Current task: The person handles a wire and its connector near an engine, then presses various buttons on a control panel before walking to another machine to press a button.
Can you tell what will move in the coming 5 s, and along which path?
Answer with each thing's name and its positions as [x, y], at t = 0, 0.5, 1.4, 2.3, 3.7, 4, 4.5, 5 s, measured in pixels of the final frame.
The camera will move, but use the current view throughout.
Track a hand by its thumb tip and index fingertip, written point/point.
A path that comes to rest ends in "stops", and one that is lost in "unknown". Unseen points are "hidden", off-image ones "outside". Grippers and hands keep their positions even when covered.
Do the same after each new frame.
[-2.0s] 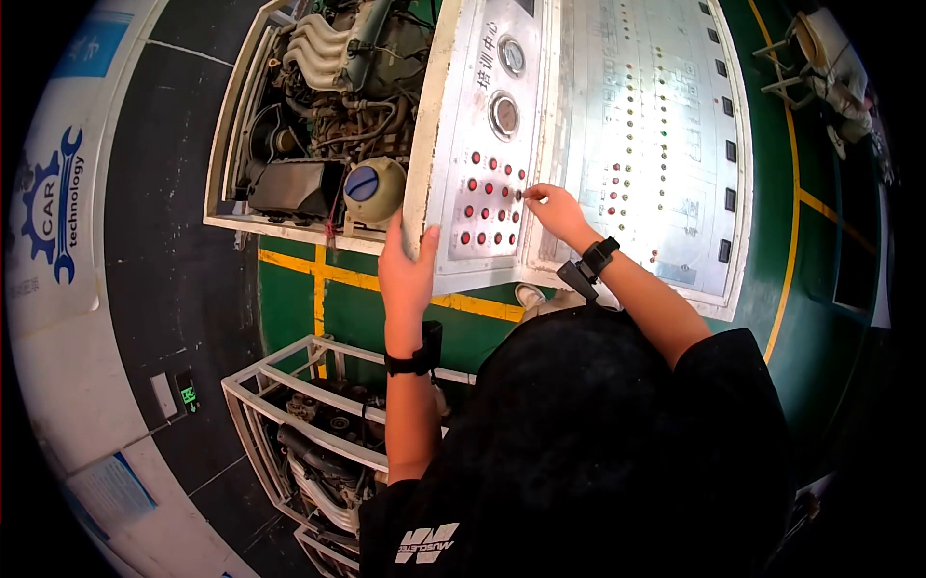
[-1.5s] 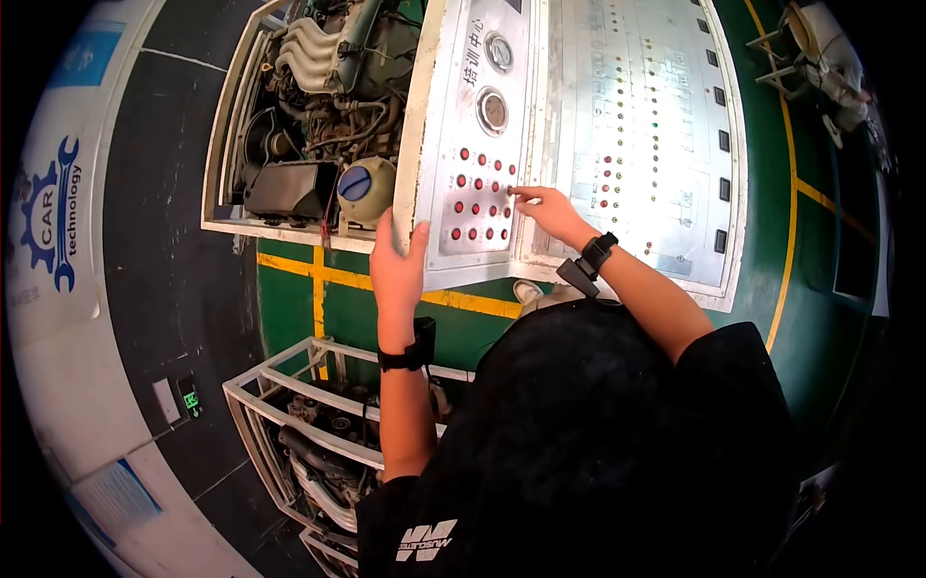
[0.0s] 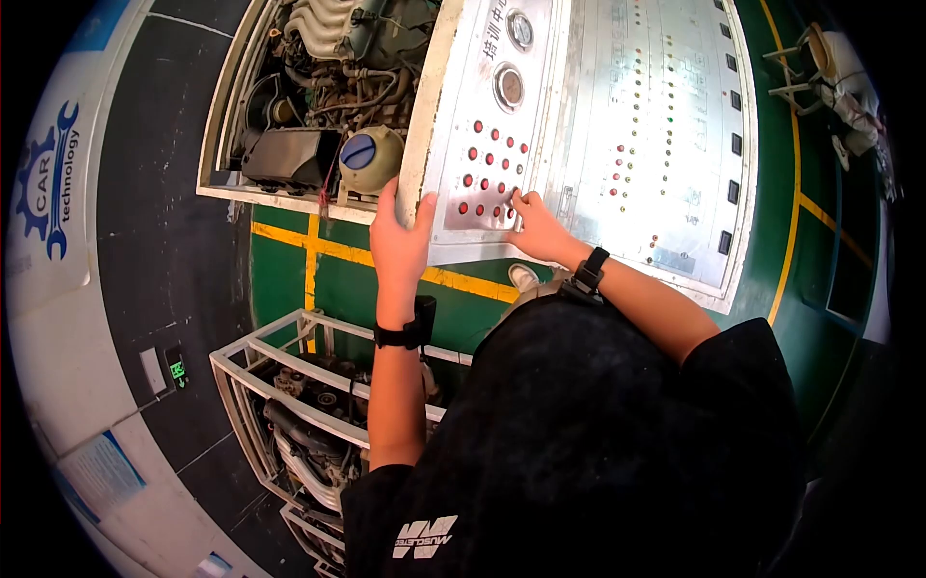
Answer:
right hand: [508, 234]/[517, 191] [504, 257]/[511, 216] [496, 219]/[523, 204] [503, 171]/[529, 188] [496, 134]/[519, 162] [490, 152]/[517, 179] [485, 183]/[516, 203] [480, 190]/[511, 211]

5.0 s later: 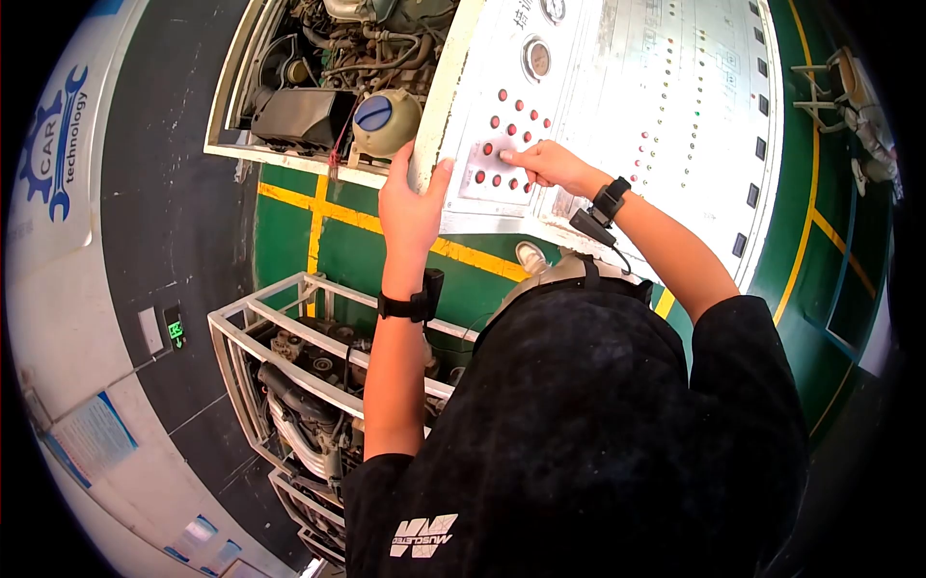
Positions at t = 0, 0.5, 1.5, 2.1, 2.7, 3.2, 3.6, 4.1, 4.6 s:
right hand: [500, 160]/[530, 185] [496, 186]/[529, 194] [483, 156]/[518, 184] [492, 121]/[521, 155] [515, 99]/[526, 130] [513, 188]/[492, 125] [482, 188]/[505, 99] stops

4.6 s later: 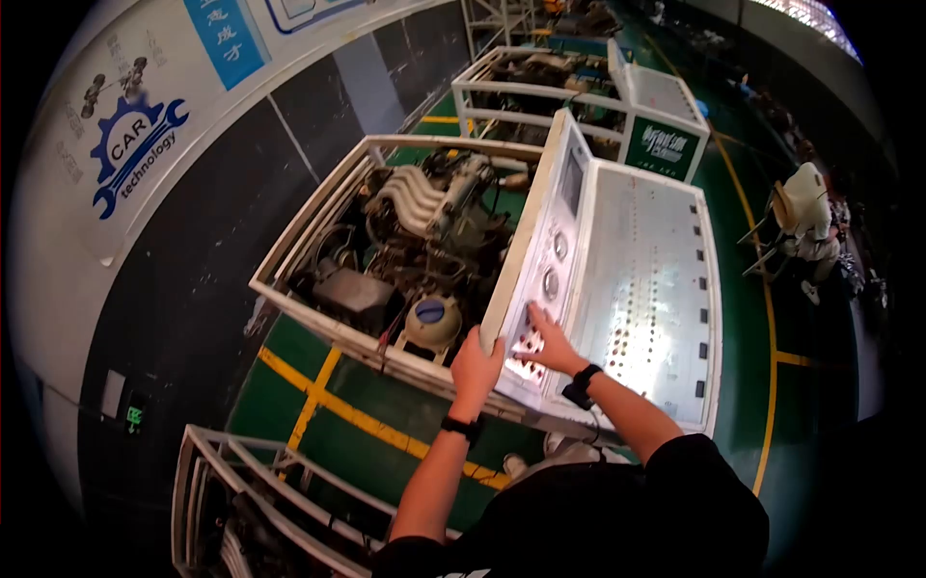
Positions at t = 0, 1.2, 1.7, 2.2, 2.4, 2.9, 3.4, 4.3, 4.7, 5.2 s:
right hand: [516, 359]/[531, 304] [545, 362]/[534, 333] [549, 363]/[533, 334] [553, 387]/[535, 364] [554, 383]/[536, 361] [552, 378]/[535, 359] [550, 378]/[532, 359] [548, 376]/[530, 358] [552, 371]/[531, 357] [575, 365]/[555, 341]

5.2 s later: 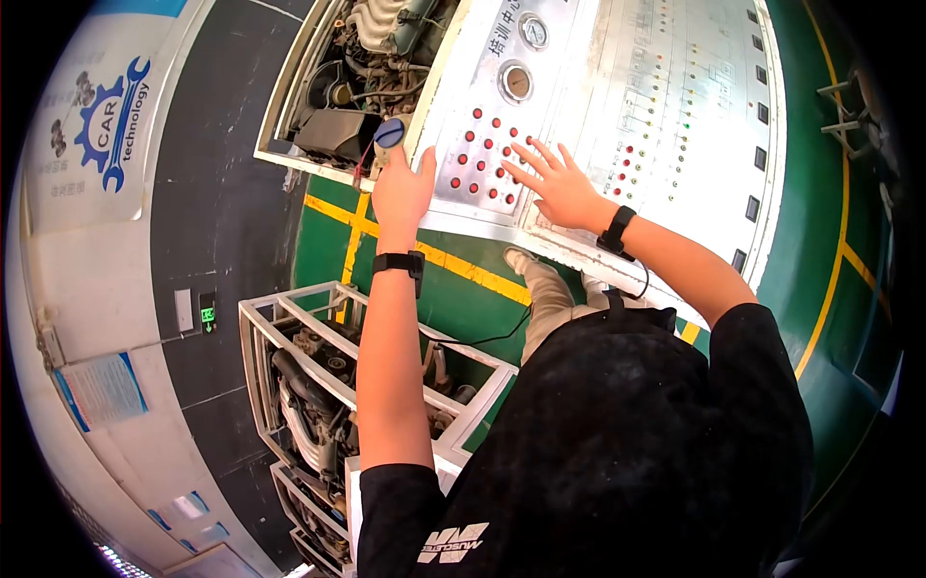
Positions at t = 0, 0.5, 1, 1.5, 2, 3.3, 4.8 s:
right hand: [546, 196]/[503, 164] [496, 185]/[503, 130] [497, 195]/[487, 141] [496, 185]/[485, 141] [498, 195]/[486, 141] unknown

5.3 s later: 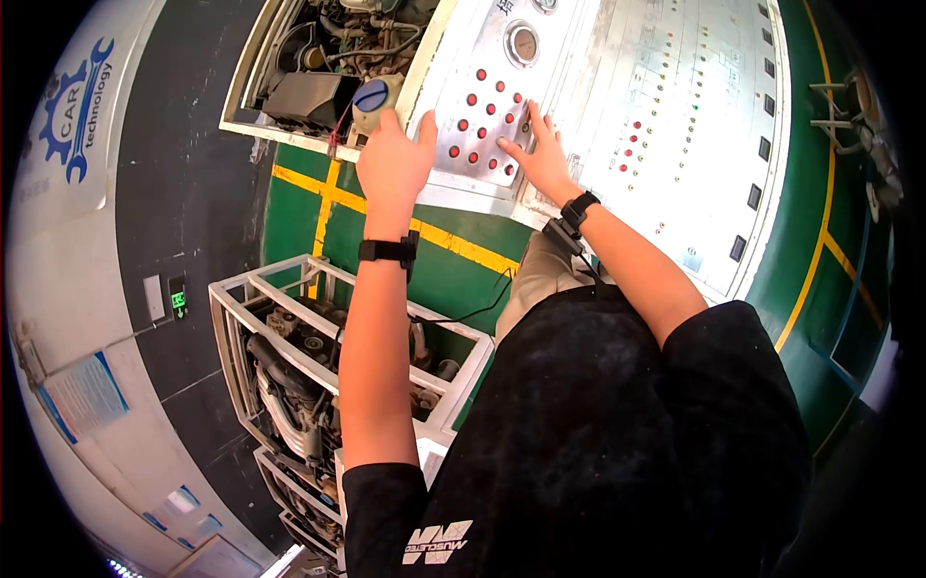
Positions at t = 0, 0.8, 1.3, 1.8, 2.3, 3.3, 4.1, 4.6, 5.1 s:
right hand: [498, 144]/[534, 103] [512, 172]/[514, 103] [514, 169]/[515, 99] [528, 159]/[523, 106] [524, 150]/[507, 119] [531, 149]/[508, 122] [525, 150]/[511, 117] [539, 137]/[544, 114] [537, 144]/[535, 117]

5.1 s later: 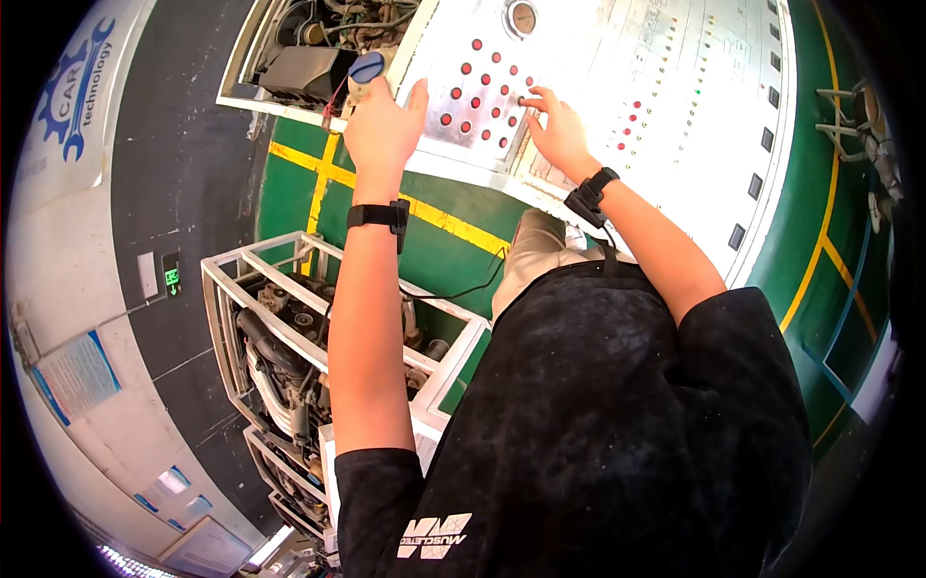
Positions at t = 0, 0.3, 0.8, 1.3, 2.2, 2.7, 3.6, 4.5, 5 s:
right hand: [532, 117]/[532, 90] [535, 118]/[531, 85] [532, 129]/[530, 94] [536, 124]/[534, 89] [543, 134]/[535, 106] [548, 135]/[528, 104] [547, 134]/[531, 100] [543, 134]/[527, 102] [540, 141]/[525, 108]

